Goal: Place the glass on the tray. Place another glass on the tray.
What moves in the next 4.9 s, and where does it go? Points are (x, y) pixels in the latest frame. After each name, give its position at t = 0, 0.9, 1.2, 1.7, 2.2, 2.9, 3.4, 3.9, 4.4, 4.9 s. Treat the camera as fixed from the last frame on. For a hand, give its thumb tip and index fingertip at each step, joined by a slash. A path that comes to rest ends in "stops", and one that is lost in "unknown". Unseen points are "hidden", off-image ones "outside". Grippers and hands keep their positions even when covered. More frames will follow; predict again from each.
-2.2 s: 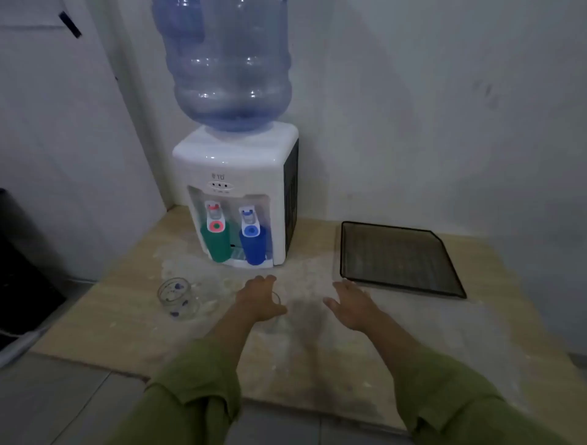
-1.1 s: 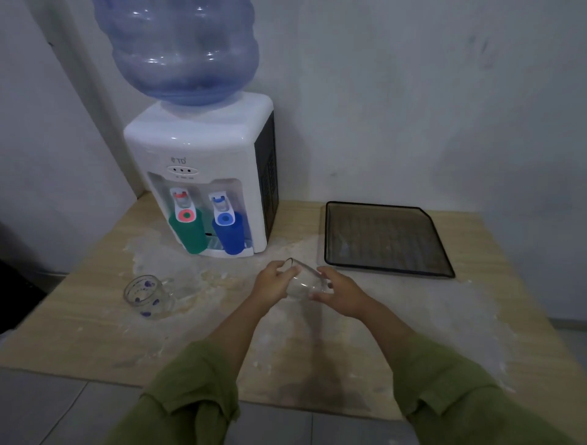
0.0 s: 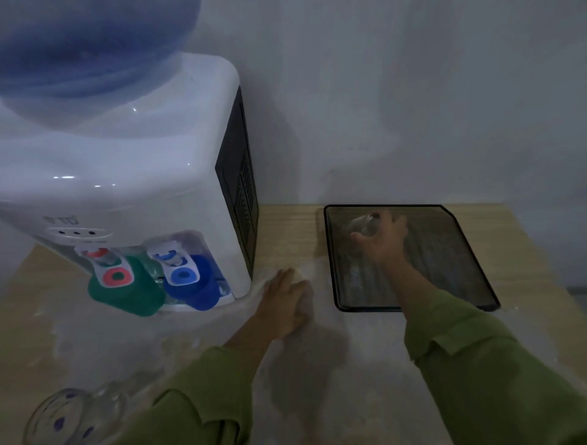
glass mug with blue pattern: (72, 419) (72, 419) (72, 419) (72, 419) (72, 419) (84, 409) (207, 355) (322, 309) (374, 289) (374, 279)
left hand: (306, 313)/(306, 277) (304, 314)/(303, 279) (296, 340)/(291, 306) (217, 404)/(210, 369) (15, 404)/(22, 386) (50, 436)/(46, 398) (112, 413)/(105, 379) (328, 352)/(300, 302) (383, 314)/(357, 281) (386, 279)/(362, 264)
right hand: (354, 232)/(373, 217) (353, 243)/(371, 212) (348, 275)/(364, 238) (268, 368)/(275, 327) (120, 392)/(129, 367) (113, 390)/(107, 406) (236, 344)/(228, 364) (354, 308)/(345, 320) (407, 287)/(400, 301) (419, 301)/(422, 288)

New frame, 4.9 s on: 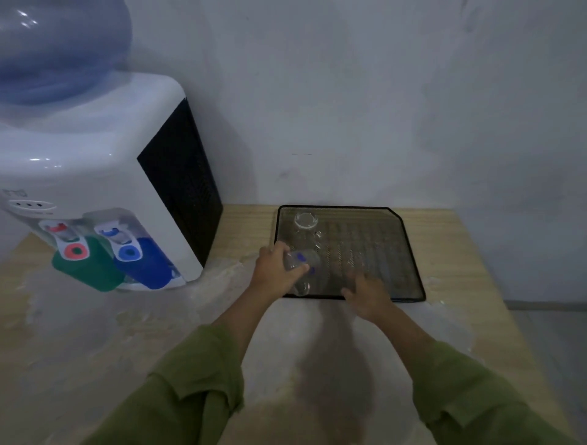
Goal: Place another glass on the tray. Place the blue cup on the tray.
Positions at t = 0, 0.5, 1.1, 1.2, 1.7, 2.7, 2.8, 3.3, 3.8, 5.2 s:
blue plastic cup: (144, 266) (144, 266) (144, 266) (144, 266) (144, 266) (143, 266) (144, 265) (156, 285) (245, 286) (358, 231)
left hand: (307, 265)/(290, 253) (313, 250)/(284, 240) (316, 266)/(309, 245) (322, 265)/(307, 248) (325, 261)/(295, 250) (155, 278)/(126, 258) (157, 277)/(134, 255) (165, 296)/(145, 280) (250, 299)/(240, 276) (298, 292)/(276, 254)
right hand: (343, 288)/(352, 279) (347, 306)/(347, 282) (341, 295)/(348, 282) (342, 295)/(347, 283) (341, 295)/(349, 284) (262, 337)/(276, 312) (262, 335)/(275, 311) (248, 337)/(272, 302) (231, 327)/(258, 284) (353, 228)/(367, 210)

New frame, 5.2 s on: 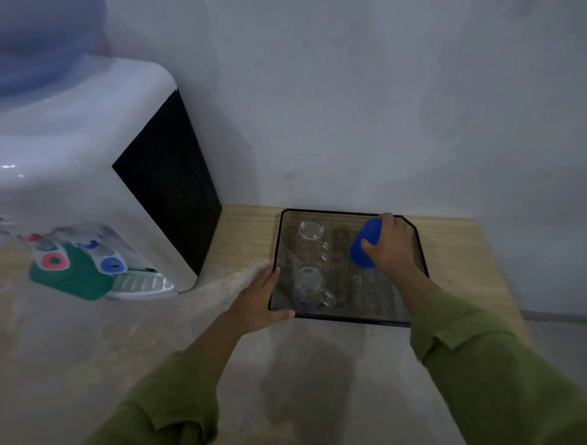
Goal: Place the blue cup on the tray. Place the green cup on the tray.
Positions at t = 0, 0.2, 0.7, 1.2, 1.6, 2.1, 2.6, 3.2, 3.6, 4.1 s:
green plastic cup: (72, 274) (72, 274) (72, 274) (72, 274) (74, 276) (75, 278) (100, 307) (227, 277) (306, 248) (362, 273)
left hand: (299, 313)/(277, 265) (294, 311)/(276, 265) (210, 323)/(209, 297) (80, 346)/(70, 320) (74, 345)/(61, 315) (75, 345)/(62, 315) (85, 346)/(70, 315) (219, 330)/(201, 281) (295, 283)/(271, 249) (369, 278)/(356, 243)
right hand: (363, 242)/(380, 222) (363, 241)/(382, 221) (295, 242)/(300, 230) (127, 315)/(137, 291) (48, 301)/(89, 264) (39, 292)/(83, 259) (60, 330)/(104, 288) (207, 285)/(244, 265) (349, 256)/(329, 269) (392, 319)/(405, 302)

